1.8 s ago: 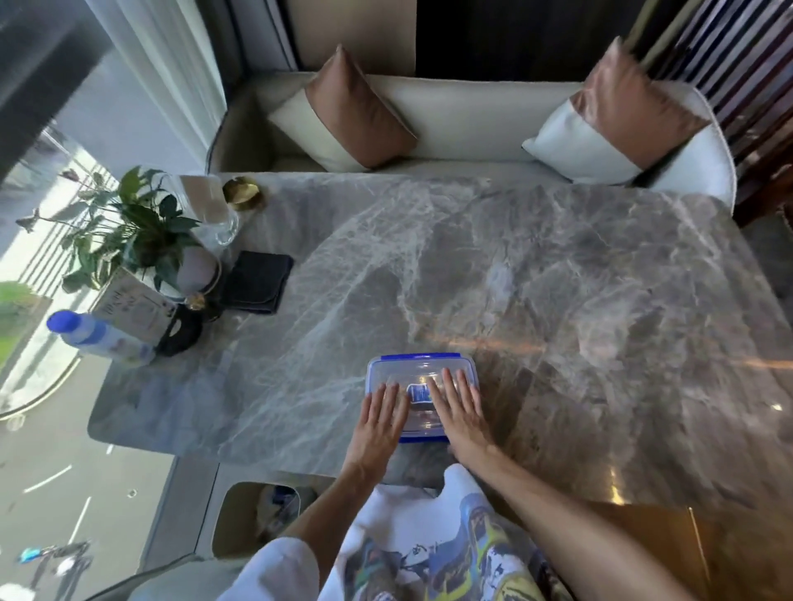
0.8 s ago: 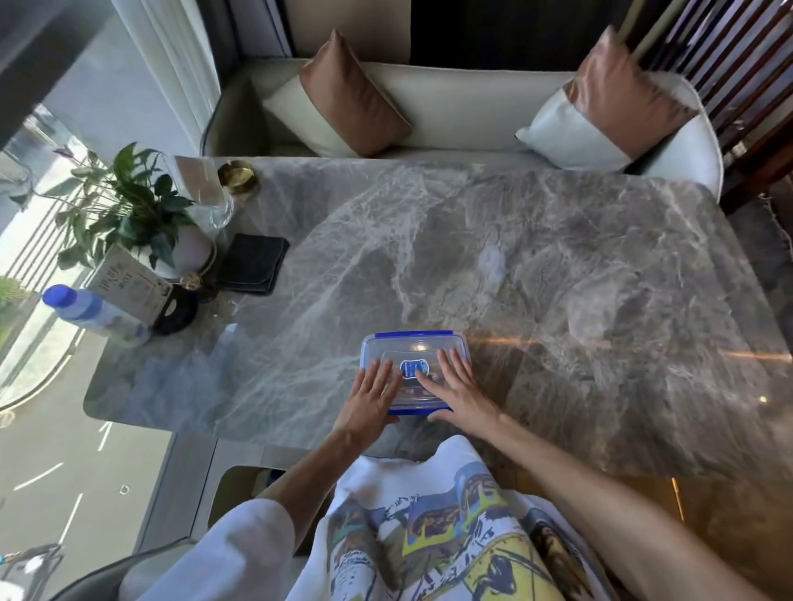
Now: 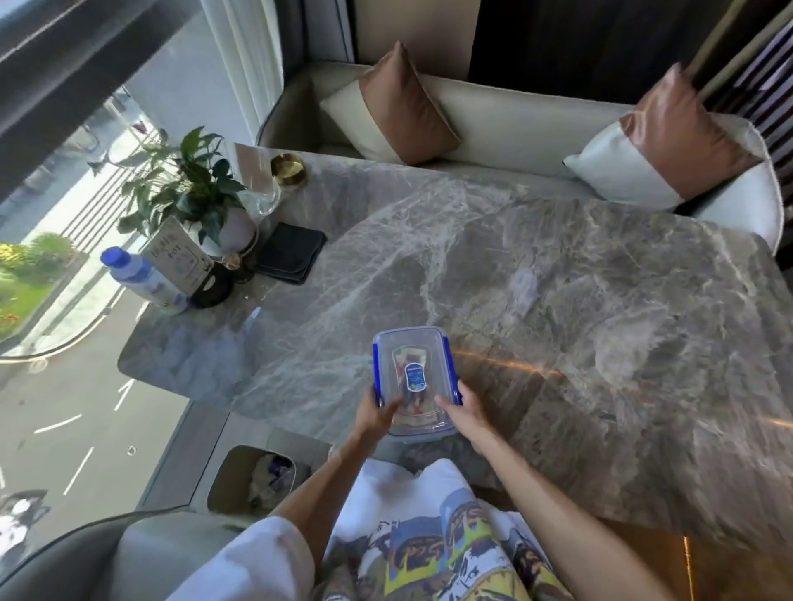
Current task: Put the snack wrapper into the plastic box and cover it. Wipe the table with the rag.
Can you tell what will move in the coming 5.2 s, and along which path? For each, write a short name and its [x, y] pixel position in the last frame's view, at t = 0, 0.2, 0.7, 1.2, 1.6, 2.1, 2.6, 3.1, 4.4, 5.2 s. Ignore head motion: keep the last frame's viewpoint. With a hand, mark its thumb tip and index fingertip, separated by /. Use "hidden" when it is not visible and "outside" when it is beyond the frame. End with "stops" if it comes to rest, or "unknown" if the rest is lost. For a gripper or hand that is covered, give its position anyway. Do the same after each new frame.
clear plastic box with blue clips: [415, 379] [397, 377] [251, 347] [192, 353] [198, 356] [200, 357] [196, 359] [187, 361] stops
dark folded rag: [290, 253] [290, 253] [290, 253] [290, 253] [290, 253] [290, 253] [290, 253] [291, 250] [318, 249] [572, 313]
left hand: [401, 402]/[389, 388] [377, 397]/[371, 386] [230, 368]/[224, 377] [169, 363]/[163, 378] [174, 365]/[170, 377] [175, 362]/[167, 375] [174, 366]/[167, 407] [250, 246]/[255, 248] [322, 233]/[326, 235] [592, 362]/[600, 333]
right hand: [436, 399]/[444, 383] [417, 397]/[421, 380] [260, 339]/[262, 321] [185, 329]/[188, 318] [186, 324]/[186, 313] [188, 323]/[193, 309] [179, 320]/[204, 310] [278, 235]/[284, 234] [331, 207]/[311, 224] [597, 303]/[588, 309]

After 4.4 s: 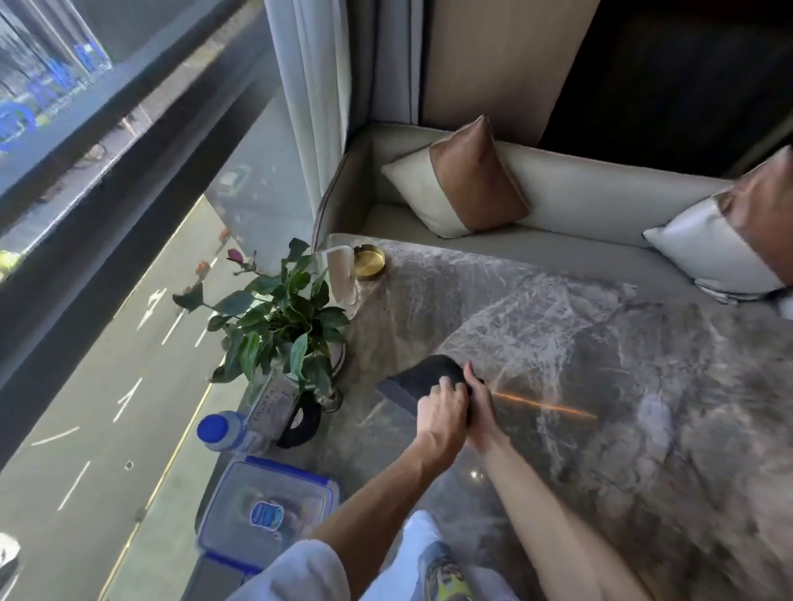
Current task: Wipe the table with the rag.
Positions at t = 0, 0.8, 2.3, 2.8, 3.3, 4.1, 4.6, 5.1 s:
dark folded rag: [428, 384] [760, 496] [654, 380] [651, 406] [654, 407] [683, 413] [688, 411] [717, 438]
left hand: [458, 395]/[456, 389] outside [625, 476]/[604, 440] stops
right hand: [465, 359]/[447, 387] outside [660, 395]/[665, 374] [670, 409]/[653, 386] [626, 426]/[643, 396] [656, 414]/[665, 391] [662, 415]/[669, 391] [693, 443]/[696, 417]

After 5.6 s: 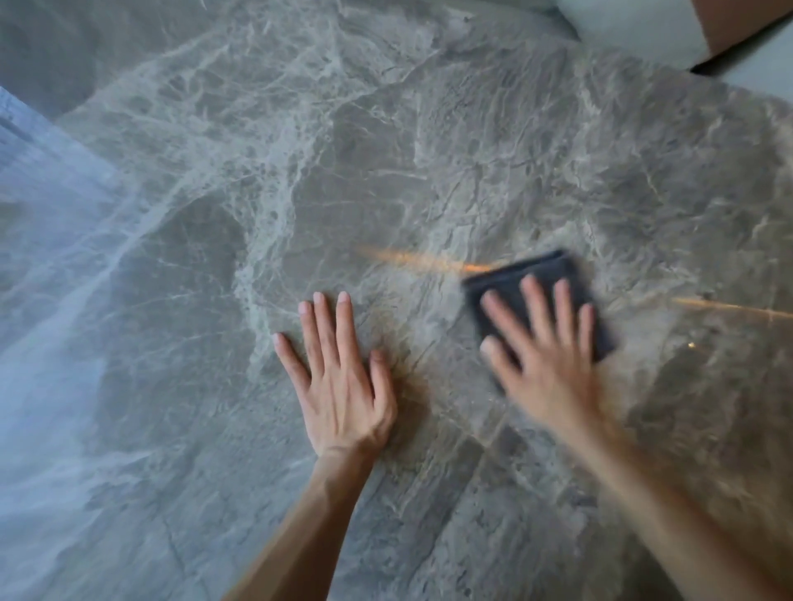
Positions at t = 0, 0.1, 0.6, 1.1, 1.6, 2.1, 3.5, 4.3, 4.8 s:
dark folded rag: [537, 318] [553, 239] [573, 252] [536, 321] [449, 239] [536, 368] [96, 516] outside outside
left hand: [371, 350]/[336, 296] [372, 350]/[336, 298] [373, 354]/[335, 296] [375, 355]/[336, 296] [375, 355]/[338, 298] [372, 358]/[327, 300] outside/[100, 478] outside outside
right hand: [487, 340]/[491, 295] [498, 241]/[516, 200] [523, 265]/[535, 224] [496, 353]/[494, 307] [400, 276]/[401, 228] [497, 396]/[492, 351] [112, 468]/[72, 457] outside outside

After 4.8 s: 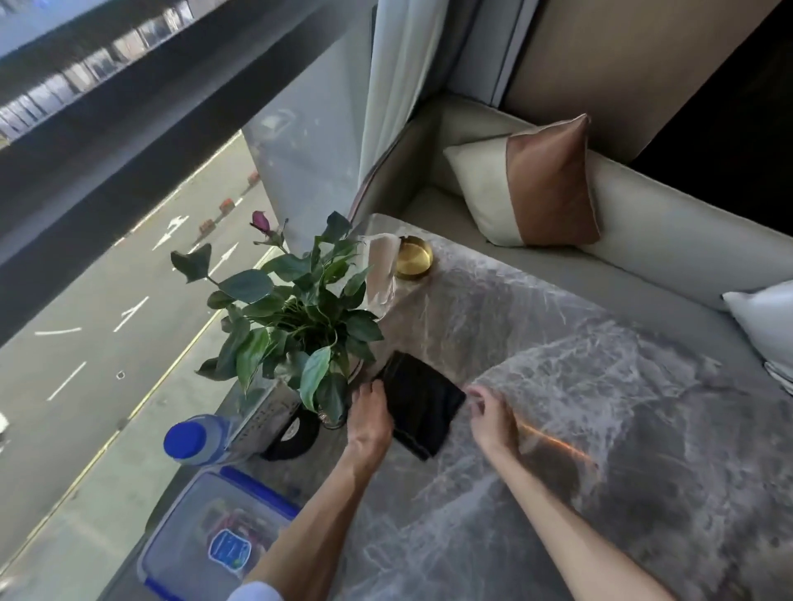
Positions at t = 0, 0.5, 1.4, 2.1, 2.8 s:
left hand: [375, 405]/[378, 386] [374, 394]/[377, 385] [392, 385]/[397, 367] [415, 409]/[411, 376] [428, 436]/[393, 390]
right hand: [476, 407]/[463, 395] [459, 379]/[461, 380] [436, 424]/[442, 437] [458, 391]/[465, 385] [443, 411]/[443, 389]

